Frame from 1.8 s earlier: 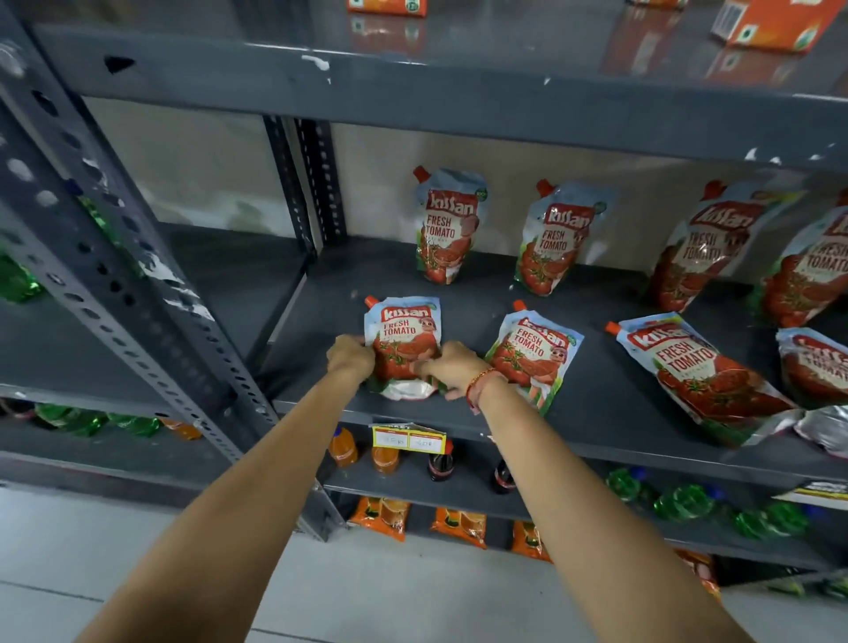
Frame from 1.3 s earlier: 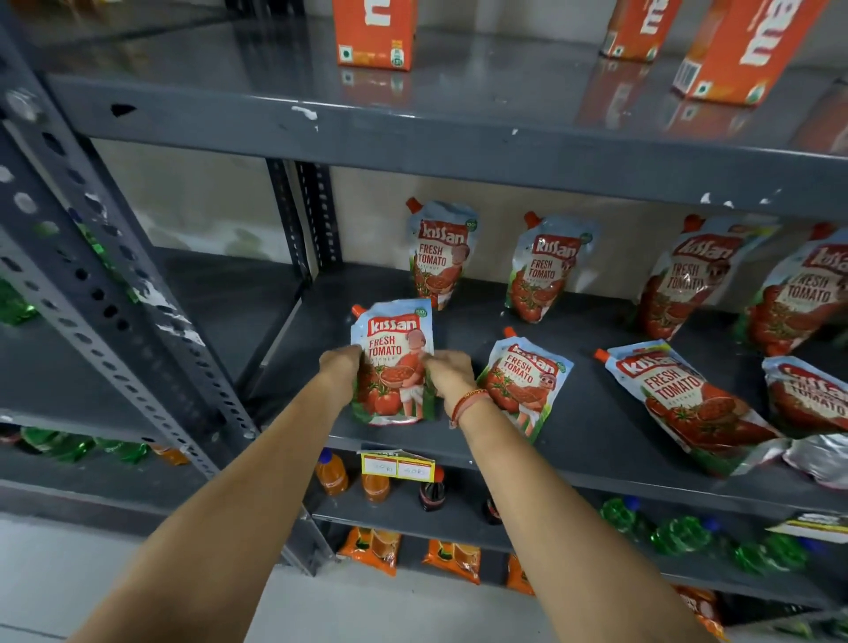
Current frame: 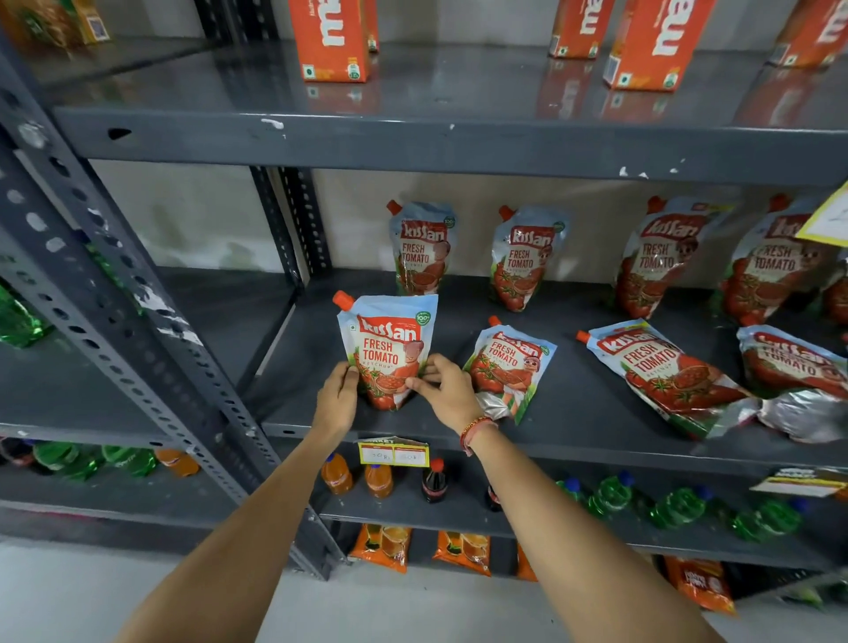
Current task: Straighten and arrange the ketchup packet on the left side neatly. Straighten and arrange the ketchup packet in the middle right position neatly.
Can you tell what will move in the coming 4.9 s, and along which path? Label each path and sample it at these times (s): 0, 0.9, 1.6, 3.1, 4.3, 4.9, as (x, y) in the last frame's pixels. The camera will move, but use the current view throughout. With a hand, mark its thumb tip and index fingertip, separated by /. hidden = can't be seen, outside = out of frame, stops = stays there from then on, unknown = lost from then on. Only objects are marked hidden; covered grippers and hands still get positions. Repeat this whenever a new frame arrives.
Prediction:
small Kissan ketchup pouch: (507, 367) (502, 373) (508, 343) (482, 354) stops
large Kissan ketchup pouch: (666, 377) (666, 377) (666, 377) (657, 379) (667, 337) (634, 334)
left hand: (352, 369)/(362, 370) (475, 371)/(476, 374) (483, 339)/(482, 332) (639, 374)/(609, 368) (656, 302)/(654, 304) (789, 315)/(755, 276)
right hand: (408, 379)/(417, 368) (516, 383)/(518, 382) (523, 360)/(541, 347) (685, 386)/(680, 372) (718, 300)/(719, 316) (809, 286)/(795, 292)

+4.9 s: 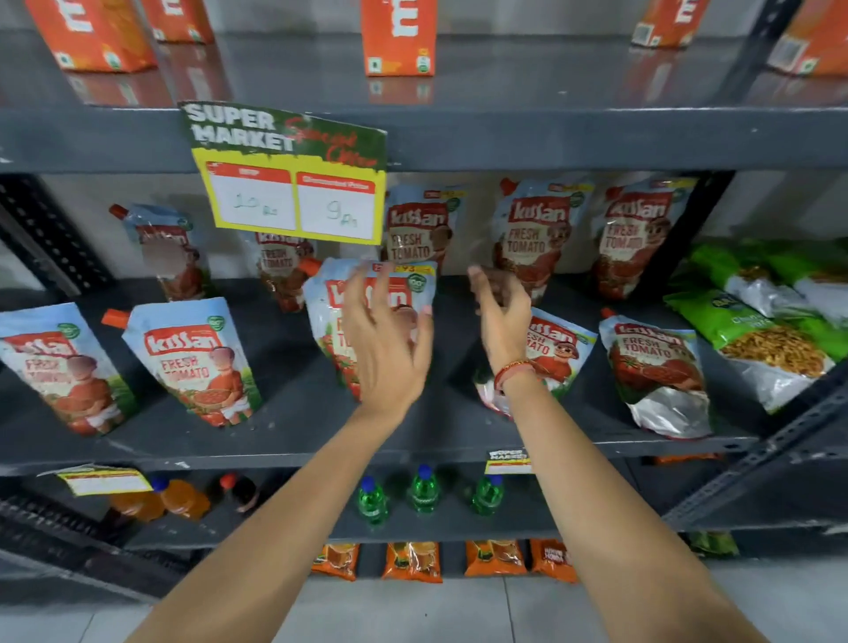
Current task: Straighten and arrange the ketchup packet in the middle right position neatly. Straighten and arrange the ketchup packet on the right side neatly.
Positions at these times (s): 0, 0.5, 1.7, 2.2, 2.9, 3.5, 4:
large Kissan ketchup pouch: (551, 355) (529, 362) (532, 319) (523, 316) stops
large Kissan ketchup pouch: (657, 374) (657, 374) (657, 374) (643, 370) (635, 391) (692, 337) (707, 322)
left hand: (421, 301)/(383, 264) (527, 357)/(497, 326) (500, 276)/(505, 283) (600, 346)/(588, 314) (607, 369)/(598, 385) (666, 276)/(672, 302) (682, 286)/(674, 292)
right hand: (472, 268)/(472, 275) (551, 361)/(578, 362) (588, 267)/(585, 275) (684, 311)/(686, 324) (675, 360)/(673, 375) (734, 286)/(735, 292) (765, 261)/(766, 267)

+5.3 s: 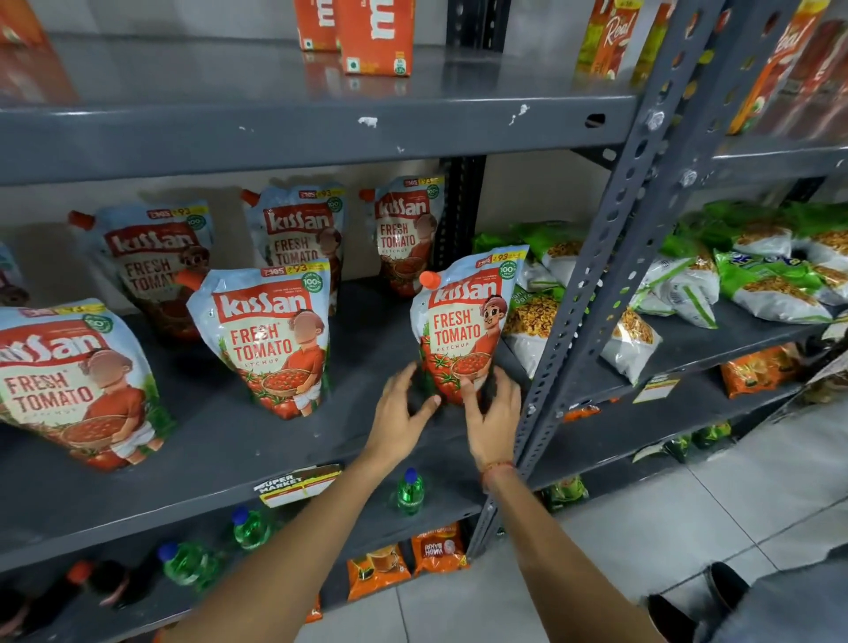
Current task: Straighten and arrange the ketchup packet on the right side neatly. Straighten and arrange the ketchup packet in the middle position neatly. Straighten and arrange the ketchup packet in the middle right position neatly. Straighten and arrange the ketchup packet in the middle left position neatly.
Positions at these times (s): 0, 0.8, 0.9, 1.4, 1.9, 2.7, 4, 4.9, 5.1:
large Kissan ketchup pouch: (73, 386) (73, 386) (73, 386) (73, 386) (73, 386) (112, 400) (120, 405) stops
large Kissan ketchup pouch: (268, 337) (283, 340) (296, 345) (320, 356) (332, 359) stops
left hand: (437, 394)/(415, 359) (294, 412)/(271, 374) (300, 416)/(280, 379) (327, 429)/(300, 389) (99, 456)/(93, 442) (129, 472)/(114, 430) outside outside outside
right hand: (462, 384)/(484, 371) (306, 390)/(316, 372) (317, 403)/(332, 374) (342, 421)/(354, 386) (209, 439)/(229, 423) (147, 454)/(180, 420) (89, 510)/(115, 497) outside outside

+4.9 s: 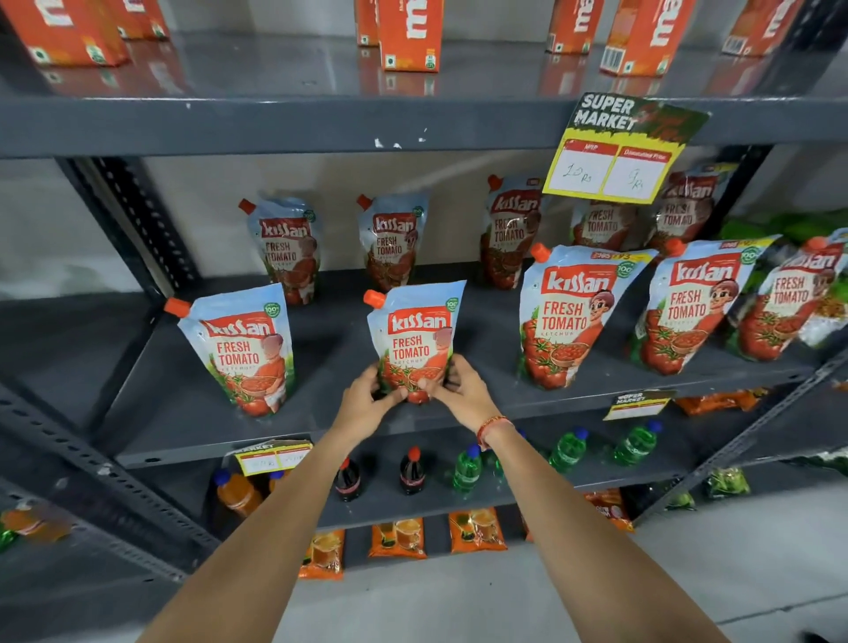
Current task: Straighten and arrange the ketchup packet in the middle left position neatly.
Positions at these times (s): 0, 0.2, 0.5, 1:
left hand: (409, 390)/(391, 362) (406, 392)/(390, 365) (402, 391)/(385, 364) (240, 392)/(199, 368)
right hand: (419, 381)/(432, 360) (416, 385)/(430, 361) (414, 385)/(433, 360) (293, 399)/(317, 367)

